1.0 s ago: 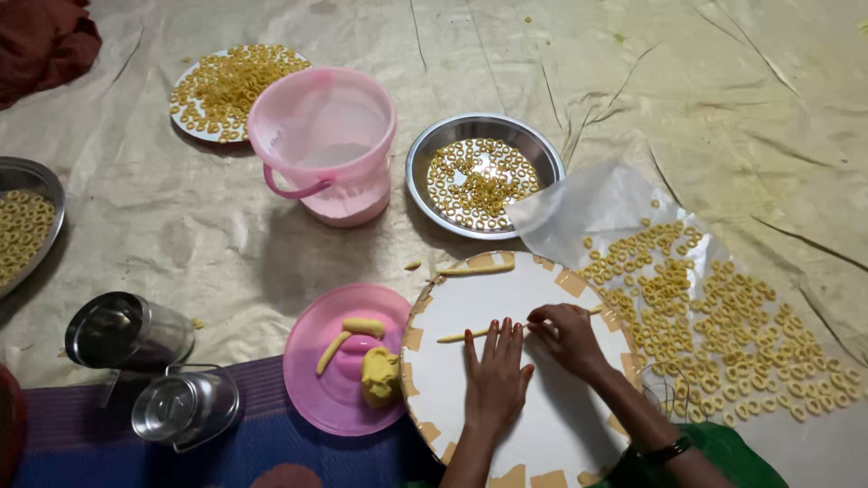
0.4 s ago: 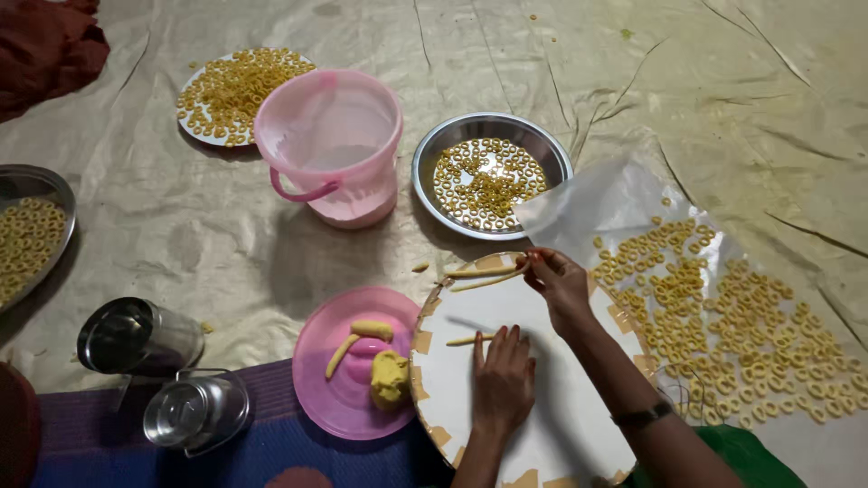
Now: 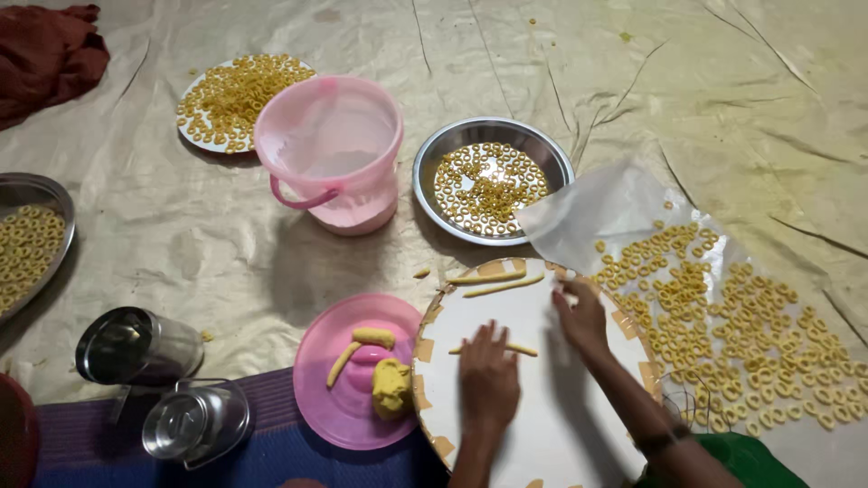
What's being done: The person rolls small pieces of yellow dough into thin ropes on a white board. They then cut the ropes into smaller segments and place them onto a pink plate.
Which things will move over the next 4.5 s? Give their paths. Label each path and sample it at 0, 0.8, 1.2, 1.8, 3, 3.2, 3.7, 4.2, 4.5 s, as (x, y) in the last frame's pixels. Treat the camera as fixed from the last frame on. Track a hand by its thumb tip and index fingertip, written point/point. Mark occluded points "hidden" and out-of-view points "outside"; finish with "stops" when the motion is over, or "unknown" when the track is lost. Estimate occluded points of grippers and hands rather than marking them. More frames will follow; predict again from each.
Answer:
thin yellow dough rope: (494, 347) (489, 348) (530, 362) (549, 370) (553, 382) (540, 354) (546, 376) (535, 345) (543, 375)
left hand: (513, 354)/(503, 329) (444, 332)/(434, 316) (436, 334)/(427, 317) (434, 331)/(438, 316) stops
right hand: (556, 293)/(558, 280) (516, 354)/(518, 348) (565, 358)/(561, 349) (478, 340)/(485, 297) (480, 396)/(472, 351) (463, 334)/(460, 295) (512, 366)/(508, 324) (499, 297)/(500, 260) (520, 360)/(517, 318)

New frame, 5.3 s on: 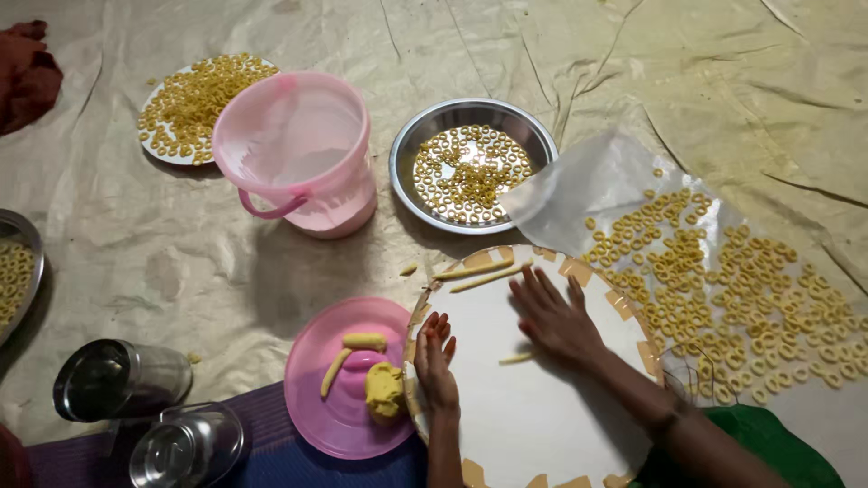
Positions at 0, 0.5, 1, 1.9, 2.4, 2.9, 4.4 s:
thin yellow dough rope: (545, 351) (549, 344) (557, 368) (554, 337) (544, 330) (556, 359) (529, 333)
right hand: (520, 323)/(516, 286) (527, 308)/(524, 273) (544, 350)/(542, 306) (488, 339)/(483, 298) (475, 331)/(468, 293) (495, 401)/(486, 351) (453, 339)/(447, 299)

